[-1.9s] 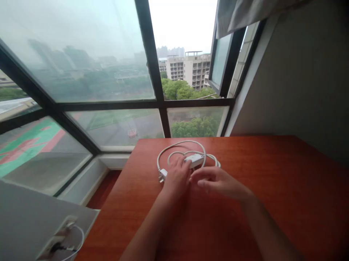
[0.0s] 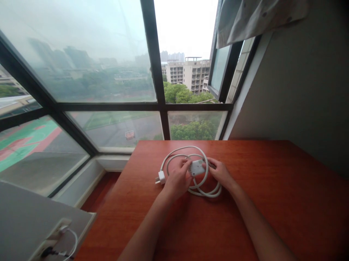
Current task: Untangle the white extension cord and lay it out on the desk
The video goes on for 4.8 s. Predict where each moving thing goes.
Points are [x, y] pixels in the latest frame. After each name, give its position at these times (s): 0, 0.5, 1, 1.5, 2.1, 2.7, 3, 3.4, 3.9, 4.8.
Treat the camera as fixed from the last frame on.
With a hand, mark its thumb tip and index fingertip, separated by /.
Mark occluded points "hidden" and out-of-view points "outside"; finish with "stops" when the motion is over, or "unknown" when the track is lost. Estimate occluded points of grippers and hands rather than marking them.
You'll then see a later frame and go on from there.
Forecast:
white extension cord: [195, 170] [195, 170] [196, 170] [195, 176] [192, 176] [190, 175] [190, 171] [191, 169] [194, 166] [191, 171]
left hand: [190, 176]/[194, 162] [191, 176]/[193, 161] [193, 174]/[194, 161] [191, 184]/[194, 158] [188, 184]/[190, 160] [189, 184]/[187, 161] [181, 174]/[183, 158] [182, 173]/[185, 159] [195, 189]/[199, 182] [195, 180]/[193, 162]
right hand: [204, 165]/[202, 162] [207, 164]/[201, 160] [210, 165]/[206, 159] [205, 171]/[199, 162] [201, 169]/[196, 169] [200, 169]/[194, 167] [212, 159]/[208, 157] [215, 158]/[213, 154] [221, 157]/[219, 150] [196, 183]/[191, 183]

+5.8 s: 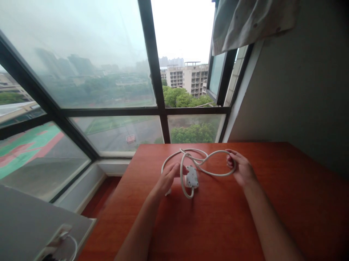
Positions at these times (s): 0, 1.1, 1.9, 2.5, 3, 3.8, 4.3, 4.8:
white extension cord: [195, 168] [196, 165] [196, 164] [192, 164] [192, 167] [193, 166] [195, 164] [208, 165]
left hand: [179, 163]/[186, 170] [166, 160]/[166, 155] [184, 181]/[184, 168] [172, 160]/[167, 150] [177, 166]/[178, 158] [194, 179]/[196, 170] [164, 159]/[166, 157] [166, 159]/[167, 156]

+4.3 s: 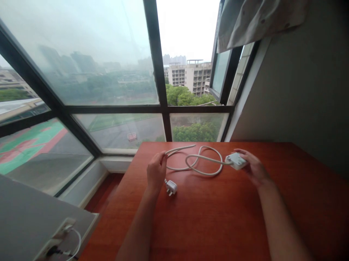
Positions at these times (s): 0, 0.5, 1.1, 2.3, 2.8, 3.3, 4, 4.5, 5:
white extension cord: [197, 162] [210, 163] [217, 172] [218, 171] [217, 167] [215, 163] [216, 164] [216, 164] [202, 162]
left hand: [167, 156]/[168, 155] [168, 157]/[170, 154] [169, 157]/[170, 154] [169, 157]/[170, 154] [168, 156]/[168, 155] [168, 156]/[169, 154] [173, 161]/[176, 161] [171, 159]/[172, 156] [176, 163]/[177, 161]
right hand: [239, 156]/[234, 151] [242, 160]/[240, 157] [234, 165]/[231, 161] [243, 171]/[244, 163] [249, 167]/[250, 159] [207, 167]/[207, 159] [203, 164]/[202, 153] [188, 168]/[188, 165] [194, 144]/[195, 149]

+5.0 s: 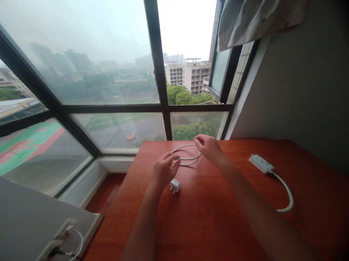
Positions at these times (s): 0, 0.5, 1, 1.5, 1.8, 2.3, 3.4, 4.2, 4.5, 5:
white extension cord: [204, 159] [204, 152] [216, 152] [223, 158] [224, 157] [222, 152] [210, 157] [202, 166] [201, 162] [208, 162]
left hand: [179, 161]/[180, 159] [178, 162]/[180, 160] [183, 167]/[186, 169] [191, 175]/[194, 177] [196, 177]/[199, 178] [178, 160]/[180, 165] [175, 162]/[176, 167] [162, 161]/[160, 168] [152, 157]/[144, 153] [187, 171]/[187, 170]
right hand: [196, 142]/[197, 148] [188, 130]/[186, 126] [227, 116]/[215, 114] [220, 120]/[213, 111] [221, 118]/[214, 111] [260, 90]/[248, 93] [183, 112]/[180, 114] [186, 145]/[184, 143] [207, 152]/[205, 148] [241, 183]/[242, 178]

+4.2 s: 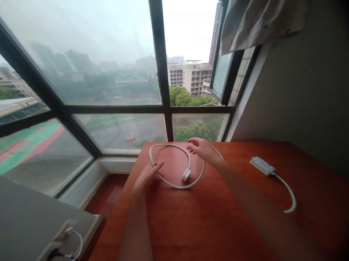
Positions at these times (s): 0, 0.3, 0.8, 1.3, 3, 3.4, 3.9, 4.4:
white extension cord: [204, 167] [203, 164] [210, 164] [213, 164] [204, 165] stops
left hand: [164, 162]/[163, 169] [154, 158]/[146, 153] [190, 172]/[189, 171] [183, 162]/[183, 162] [185, 162]/[186, 162] [185, 168]/[186, 164] [189, 167]/[191, 164] [212, 199]/[209, 197]
right hand: [189, 146]/[187, 144] [210, 153]/[208, 150] [243, 185]/[244, 180] [249, 187]/[248, 191] [265, 171]/[264, 167] [247, 159]/[245, 150] [198, 170]/[194, 164] [202, 172]/[198, 171]

